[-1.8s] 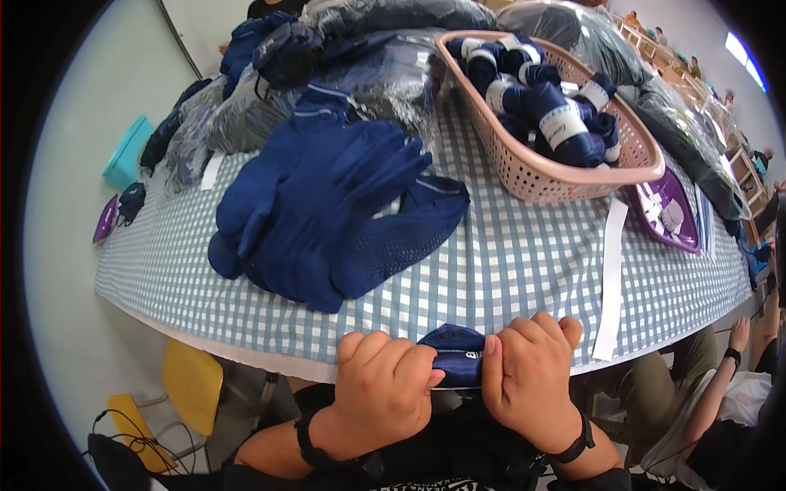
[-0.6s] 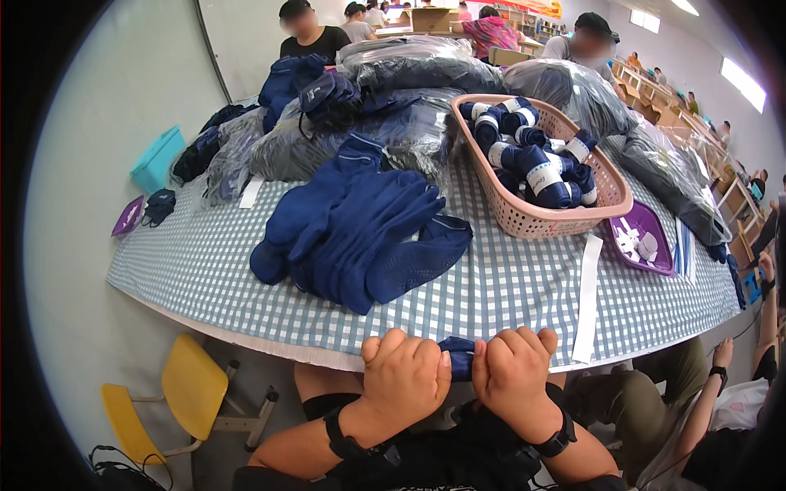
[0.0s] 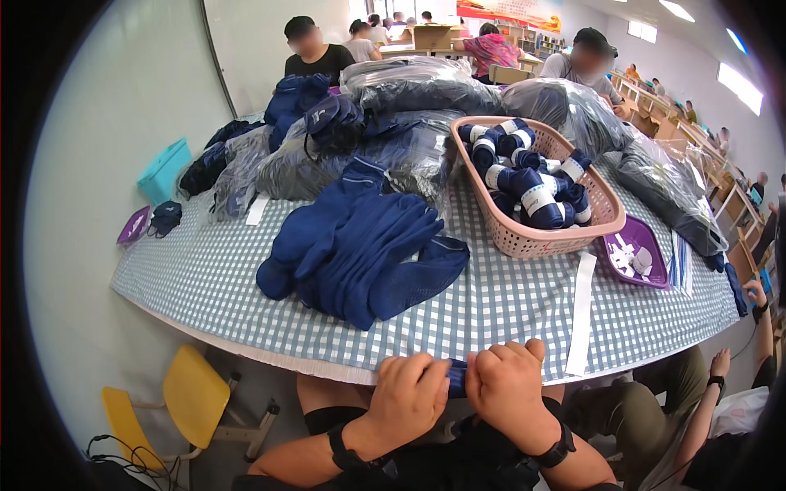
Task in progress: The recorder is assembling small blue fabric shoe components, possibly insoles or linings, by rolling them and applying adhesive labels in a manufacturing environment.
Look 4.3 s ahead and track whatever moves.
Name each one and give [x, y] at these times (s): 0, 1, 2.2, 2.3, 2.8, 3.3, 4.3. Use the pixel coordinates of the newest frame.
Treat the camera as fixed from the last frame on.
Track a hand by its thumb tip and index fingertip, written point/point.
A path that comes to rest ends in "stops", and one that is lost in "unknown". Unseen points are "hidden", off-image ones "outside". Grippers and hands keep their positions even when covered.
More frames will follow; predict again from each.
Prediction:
rolled navy fabric bundle: [457, 377] [452, 366] [456, 432] [456, 433] [450, 407] [458, 412] [482, 373]
left hand: [446, 382]/[442, 372] [448, 368]/[432, 379] [452, 440]/[448, 413] [450, 448]/[453, 410] [453, 414]/[499, 440] [456, 433]/[499, 443] [466, 380]/[494, 363]
right hand: [471, 358]/[486, 377] [457, 382]/[460, 365] [462, 412]/[474, 411] [456, 419]/[473, 413] [452, 436]/[455, 396] [444, 469]/[458, 390] [557, 378]/[580, 332]

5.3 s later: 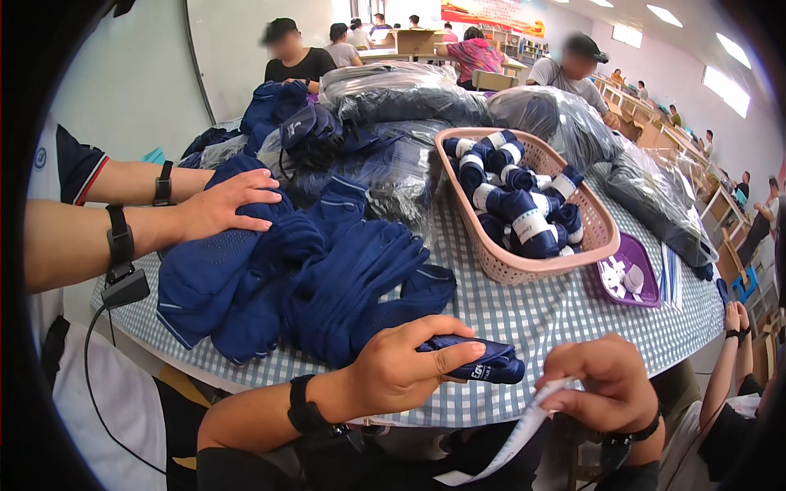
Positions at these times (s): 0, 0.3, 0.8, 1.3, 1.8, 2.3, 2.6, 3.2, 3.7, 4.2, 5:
rolled navy fabric bundle: [473, 361] [446, 339] [447, 331] [451, 356] [448, 354] [442, 344] [449, 349] [446, 348] [442, 335] [435, 313] [437, 317]
white paper label strip: [517, 439] [455, 377] [485, 368] [479, 367] stops
left hand: [451, 366]/[480, 348] [439, 350]/[464, 329] [414, 336]/[450, 314] [427, 360]/[462, 346] [426, 361]/[461, 344] [419, 350]/[460, 334] [422, 357]/[461, 345] [423, 357]/[462, 340] [436, 355]/[444, 317] [419, 328]/[421, 291] [431, 340]/[431, 297]
right hand: [544, 402]/[540, 386] [485, 344]/[487, 331] [497, 316]/[492, 302] [479, 358]/[470, 339] [477, 357]/[481, 347] [474, 340]/[476, 334] [478, 351]/[467, 332] [471, 347]/[483, 350] [478, 346]/[484, 305] [454, 341]/[467, 322] [460, 339]/[475, 338]

